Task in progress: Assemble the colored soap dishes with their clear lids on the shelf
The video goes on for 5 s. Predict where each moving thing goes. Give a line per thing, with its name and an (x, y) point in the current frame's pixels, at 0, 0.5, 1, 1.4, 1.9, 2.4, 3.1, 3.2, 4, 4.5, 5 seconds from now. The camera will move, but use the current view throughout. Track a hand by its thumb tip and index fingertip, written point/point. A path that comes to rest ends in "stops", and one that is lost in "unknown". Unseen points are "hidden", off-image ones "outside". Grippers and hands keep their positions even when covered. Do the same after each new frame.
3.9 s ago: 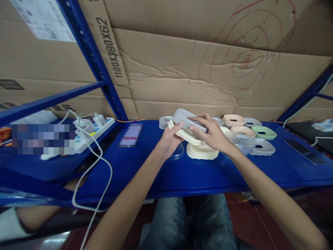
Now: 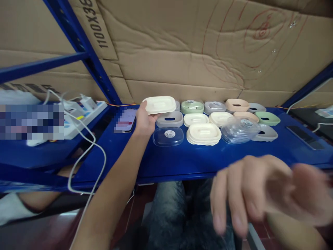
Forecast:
cream soap dish base: (160, 105) (170, 104) (194, 115) (204, 119) (204, 106) (205, 113) stops
left hand: (147, 101)/(149, 97) (163, 105)/(163, 101) (182, 116)/(182, 110) (189, 119)/(186, 115) (187, 106)/(186, 100) (190, 110)/(189, 107) (190, 112)/(191, 111) (190, 113)/(191, 112) (186, 110)/(188, 112) (178, 102)/(177, 99) unknown
right hand: (298, 162)/(268, 215) (225, 142)/(220, 140) (214, 146)/(210, 137) stops

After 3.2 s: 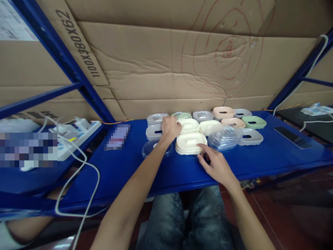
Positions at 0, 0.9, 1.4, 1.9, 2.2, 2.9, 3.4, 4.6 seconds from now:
clear soap dish lid: (181, 114) (181, 114) (181, 114) (181, 114) (181, 114) (181, 114) (181, 114) (180, 106)
left hand: (179, 124)/(180, 124) (175, 122)/(177, 124) (166, 116)/(166, 113) unknown

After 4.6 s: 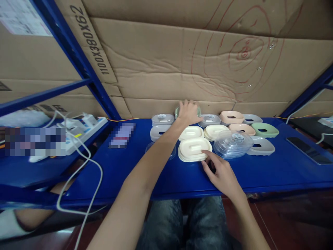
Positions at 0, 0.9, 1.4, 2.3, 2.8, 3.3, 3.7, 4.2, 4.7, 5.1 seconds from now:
green slotted soap dish insert: (187, 112) (167, 138) (186, 160) (188, 163) (190, 162) (192, 159) (194, 159) (196, 160) (195, 160) (201, 163)
cream soap dish base: hidden hidden hidden (190, 171) (191, 174) (190, 174) (192, 175) (192, 175) (192, 176) (199, 174)
clear soap dish lid: (187, 109) (167, 134) (183, 157) (157, 132) (183, 103) (186, 117) (187, 119) (187, 117) (187, 116) (209, 123)
left hand: (202, 118)/(196, 106) (182, 140)/(179, 123) (196, 168)/(201, 146) (144, 111)/(163, 111) (190, 94)/(187, 99) (202, 116)/(193, 111) (204, 116)/(195, 113) (202, 118)/(195, 113) (205, 113)/(197, 108) (266, 115)/(247, 114)
right hand: (204, 162)/(201, 152) (190, 160)/(187, 153) (198, 159)/(193, 164) (212, 153)/(203, 146) (212, 154)/(204, 150) (212, 154)/(205, 150) (214, 154)/(206, 153) (215, 154)/(207, 153) (214, 154)/(206, 153) (214, 153)/(207, 150)

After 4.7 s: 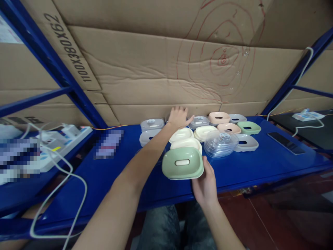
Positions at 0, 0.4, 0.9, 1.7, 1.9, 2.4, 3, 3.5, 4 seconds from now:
green slotted soap dish insert: (182, 162) (189, 164) (176, 150) (174, 151) (174, 152) (174, 152) (187, 167) (191, 159) (185, 159)
cream soap dish base: (184, 178) (190, 176) hidden hidden hidden hidden (187, 178) (198, 173) (192, 174)
clear soap dish lid: (177, 119) (198, 125) (228, 132) (227, 132) (226, 132) (227, 134) (221, 137) stops
left hand: (193, 116)/(186, 111) (246, 114)/(231, 114) (250, 137)/(232, 131) (237, 145)/(233, 134) (237, 144)/(233, 133) (246, 138)/(234, 133) (219, 143)/(213, 123) (194, 175)/(199, 153) (189, 174)/(194, 153)
right hand: (203, 154)/(197, 154) (203, 154)/(197, 151) (198, 159)/(198, 158) (198, 159)/(198, 157) (197, 159)/(198, 157) (197, 159)/(198, 157) (205, 154)/(198, 149) (213, 155)/(198, 148) (199, 167)/(196, 151)

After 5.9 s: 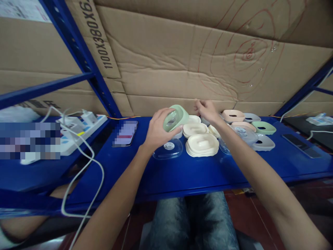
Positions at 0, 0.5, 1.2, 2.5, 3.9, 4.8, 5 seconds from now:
green slotted soap dish insert: (175, 119) (173, 132) (170, 137) (165, 136) (169, 141) stops
left hand: (181, 126)/(176, 112) (177, 143)/(179, 126) (175, 146)/(174, 130) (170, 142)/(167, 129) (174, 149)/(173, 135) stops
right hand: (195, 100)/(195, 110) (209, 162)/(204, 156) (208, 159)/(204, 156) stops

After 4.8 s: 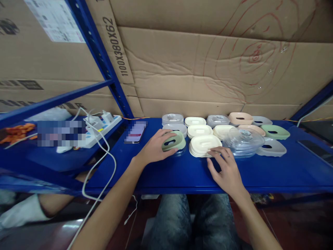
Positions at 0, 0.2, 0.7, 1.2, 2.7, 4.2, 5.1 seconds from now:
green slotted soap dish insert: (173, 142) (173, 142) (173, 142) (173, 142) (173, 142) hidden (294, 146)
left hand: (177, 149)/(178, 136) (177, 150)/(177, 136) (177, 150)/(178, 136) (177, 150)/(178, 137) (177, 151)/(178, 136) (167, 124)/(167, 120) (186, 121)/(170, 113)

